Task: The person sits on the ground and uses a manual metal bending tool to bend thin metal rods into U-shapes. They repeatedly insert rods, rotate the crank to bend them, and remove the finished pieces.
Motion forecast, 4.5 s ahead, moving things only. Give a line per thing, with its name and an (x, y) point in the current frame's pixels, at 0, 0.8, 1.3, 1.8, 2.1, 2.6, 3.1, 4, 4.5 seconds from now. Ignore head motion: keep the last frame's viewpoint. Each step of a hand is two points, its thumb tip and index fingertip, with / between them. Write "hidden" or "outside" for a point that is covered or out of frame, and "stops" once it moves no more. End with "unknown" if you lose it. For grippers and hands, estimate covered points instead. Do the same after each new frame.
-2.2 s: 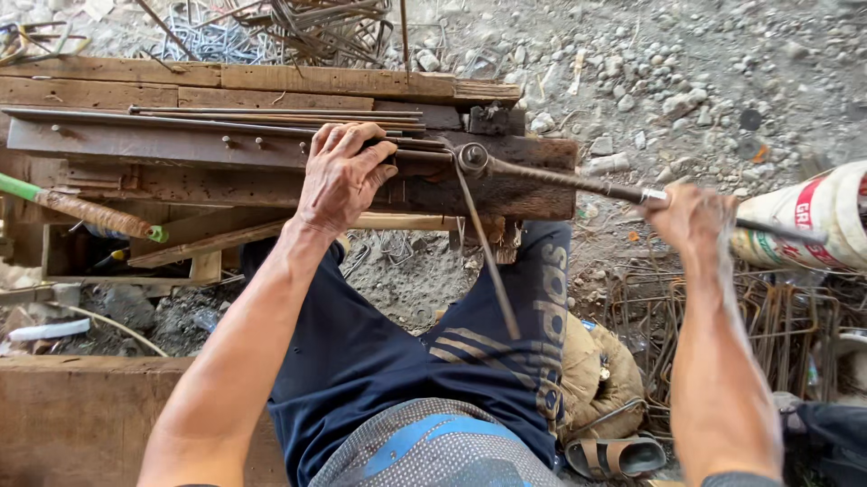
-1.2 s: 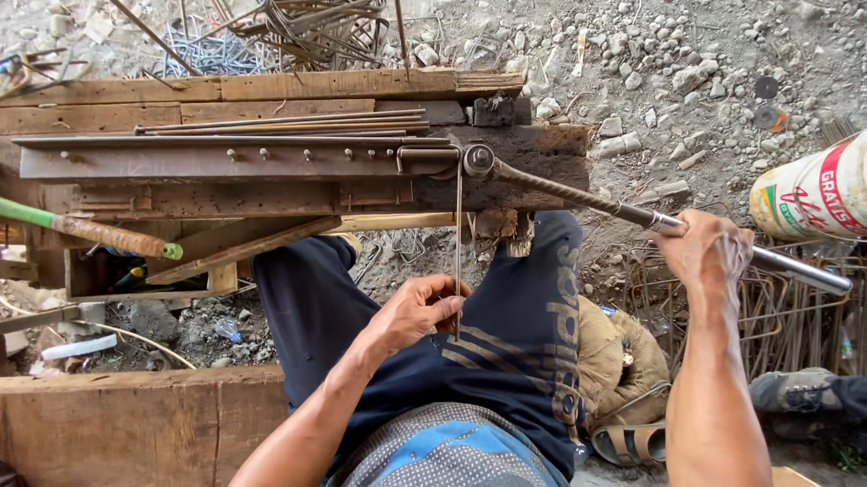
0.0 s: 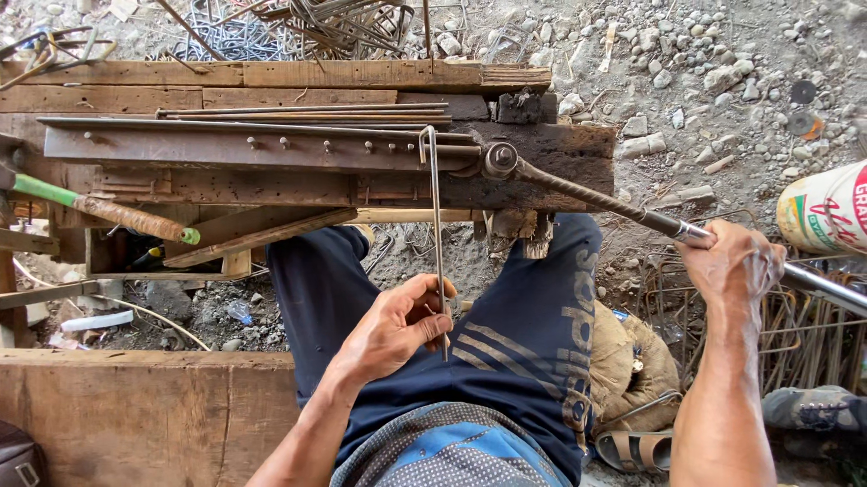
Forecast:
metal bender lever handle: (671, 226) (643, 58) (643, 58) (643, 58) (643, 58) (616, 51) (651, 68) (692, 227) (684, 269)
thin steel rod: (438, 230) (458, 206) (494, 176) (471, 145) (478, 147) (498, 146) (498, 151) (486, 176) (483, 178)
left hand: (451, 319)/(457, 300) (504, 311)/(498, 291) (411, 227)/(419, 214) (420, 192)/(418, 159) (425, 194)/(421, 157) (418, 189)/(414, 157) (416, 194)/(413, 160) (459, 270)/(465, 249) (483, 274)/(494, 256)
right hand: (696, 231)/(704, 254) (476, 261)/(479, 257) (547, 187)/(541, 191) (525, 142)/(519, 141) (527, 150)/(523, 149) (628, 80)/(614, 55) (648, 75)/(672, 82) (658, 221)/(687, 233) (652, 259)/(682, 276)

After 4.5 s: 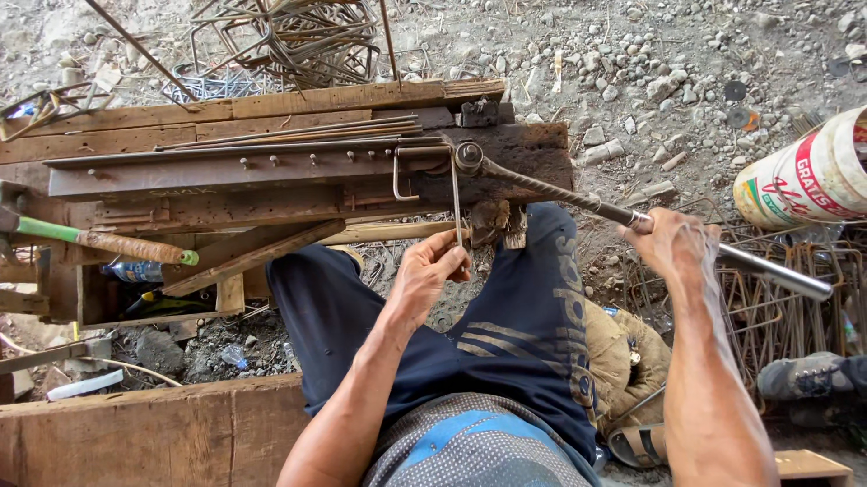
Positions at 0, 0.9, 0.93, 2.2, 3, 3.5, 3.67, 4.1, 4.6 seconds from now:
metal bender lever handle: (637, 221) (629, 199) (628, 197) (625, 187) (587, 78) (574, 61) (576, 65) (587, 74) (638, 198)
thin steel rod: (452, 165) (450, 154) (451, 152) (413, 144) (415, 143) (412, 145) (413, 143) (412, 146) (419, 145)
left hand: (464, 250)/(472, 235) (412, 220)/(400, 197) (411, 218)/(400, 190) (449, 195)/(446, 169) (447, 199)/(454, 173) (444, 202)/(453, 174) (444, 198)/(448, 173) (443, 205)/(442, 209) (449, 200)/(440, 209)
right hand: (615, 229)/(644, 241) (625, 206)/(646, 220) (626, 205)/(646, 220) (636, 193)/(644, 205) (597, 82)/(614, 92) (580, 83)/(595, 77) (585, 83)/(594, 79) (588, 96)/(606, 86) (626, 207)/(649, 218)

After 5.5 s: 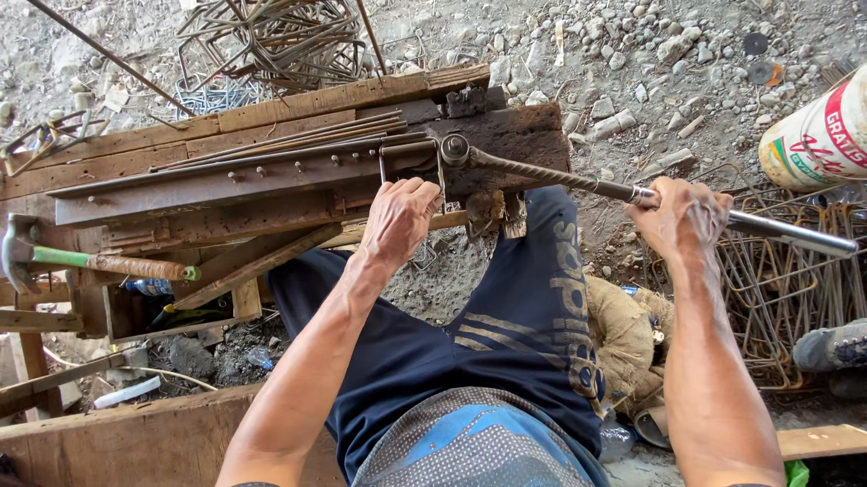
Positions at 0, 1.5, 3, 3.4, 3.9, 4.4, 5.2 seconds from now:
metal bender lever handle: (637, 196) (634, 177) (559, 47) (575, 56) (626, 130) (627, 159) (629, 217)
left hand: (439, 199)/(433, 205) (437, 195)/(428, 168) (440, 201)/(441, 170) (440, 198)/(441, 169) (412, 203)/(438, 169) (437, 186)/(444, 161) (441, 190)/(440, 163)
right hand: (628, 205)/(650, 208) (642, 172)/(651, 183) (570, 46)/(587, 44) (587, 52)/(594, 53) (611, 135)/(647, 144) (621, 174)/(655, 168) (627, 217)/(647, 239)

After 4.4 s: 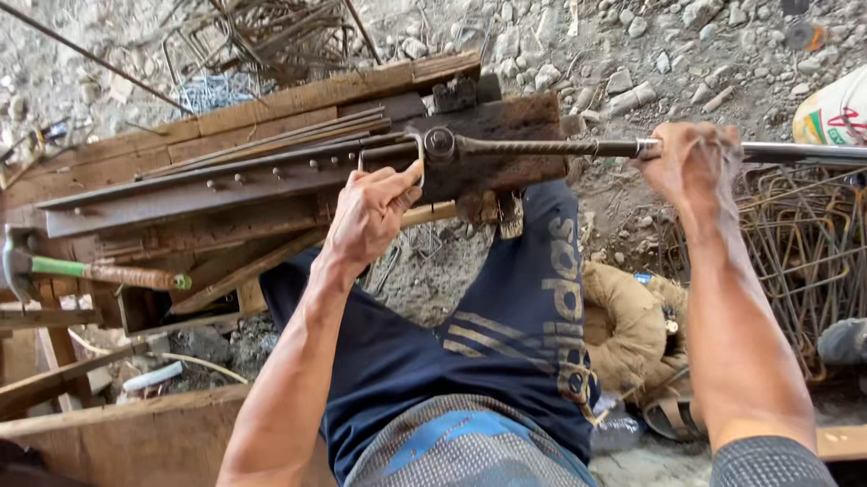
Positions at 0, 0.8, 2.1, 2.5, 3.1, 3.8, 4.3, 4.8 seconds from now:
metal bender lever handle: (634, 149) (633, 215) (661, 196) (690, 203) (689, 199) (661, 187) (642, 175) (638, 170)
thin steel rod: (393, 153) (389, 161) outside (29, 173) outside outside hidden hidden
left hand: (419, 191)/(426, 165) (423, 196)/(421, 167) outside (30, 199)/(12, 190) outside outside (238, 174)/(244, 137) (246, 174)/(249, 142)
right hand: (627, 166)/(665, 159) (630, 215)/(652, 239) (658, 202)/(681, 212) (693, 204)/(713, 223) (685, 201)/(707, 210) (658, 194)/(679, 211) (641, 165)/(665, 192) (646, 159)/(661, 182)

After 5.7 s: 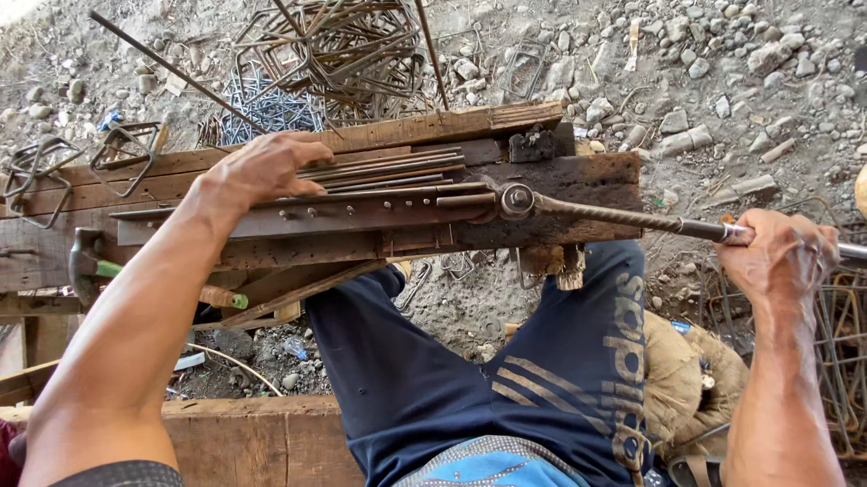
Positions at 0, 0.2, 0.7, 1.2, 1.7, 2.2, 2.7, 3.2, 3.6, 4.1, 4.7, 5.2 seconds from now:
metal bender lever handle: (711, 231) (709, 229) (709, 220) (706, 215) (707, 216) (705, 211) (711, 217) (715, 214) (702, 151) (682, 106) (646, 74) (654, 80)
thin steel rod: hidden hidden hidden hidden hidden hidden (335, 147) (336, 144) (382, 206) (391, 200) (387, 199) (382, 201)
bunch of straight steel rods: (345, 170) (344, 177) (342, 169) (343, 163) (340, 166) (336, 161) (336, 159) (325, 160) stops
left hand: (321, 197)/(331, 160) (326, 196)/(338, 163) (324, 157)/(325, 159) (332, 201)/(330, 137) (326, 202)/(329, 139) (330, 185)/(328, 137) (327, 164)/(318, 159) (321, 148)/(325, 140) (364, 208)/(364, 200) (366, 204)/(372, 198) (359, 206)/(382, 203) (361, 201)/(374, 192)
right hand: (734, 225)/(739, 242) (738, 222)/(742, 241) (737, 219)/(738, 227) (742, 216)/(740, 227) (739, 216)/(743, 231) (741, 212)/(741, 225) (732, 208)/(739, 221) (744, 200)/(749, 225) (696, 153)/(731, 122) (705, 97)/(702, 85) (659, 73)/(664, 60) (661, 92)/(671, 75)

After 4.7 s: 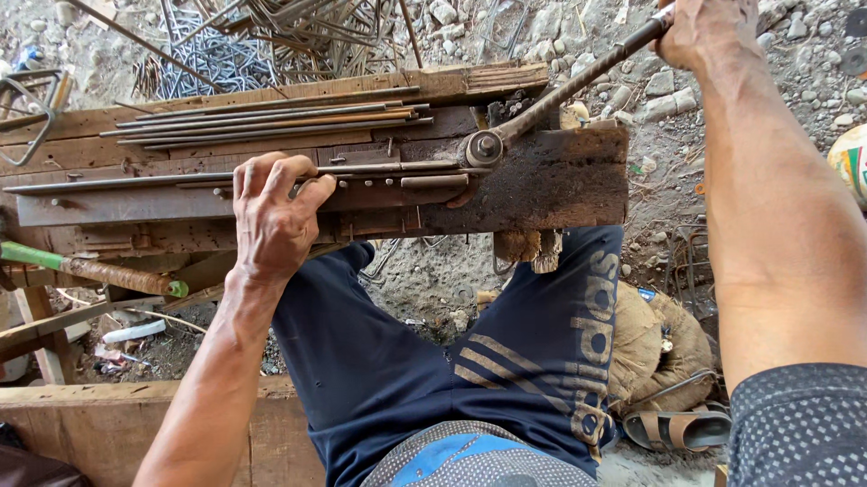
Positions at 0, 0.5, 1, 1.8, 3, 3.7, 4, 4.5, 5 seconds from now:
metal bender lever handle: (645, 34) (653, 42) (698, 99) (694, 374) (671, 326) stops
thin steel rod: (339, 176) (332, 178) (325, 180) (334, 186) (599, 269) (664, 123) (685, 131) (568, 132) (516, 180)
left hand: (306, 184)/(332, 181) (307, 178)/(322, 168) (322, 181)/(323, 169) (324, 173)/(301, 192) (541, 308)/(548, 286) (448, 296)/(457, 280) (424, 292)/(434, 278) (384, 274)/(393, 256) (324, 233)/(331, 219)
right hand: (656, 31)/(664, 15) (656, 54)/(670, 35) (676, 37)/(721, 64) (659, 306)/(692, 322) (680, 285)/(661, 271) (698, 229)/(687, 223) (713, 215)/(703, 204) (638, 236)/(614, 237) (610, 193)/(603, 190)

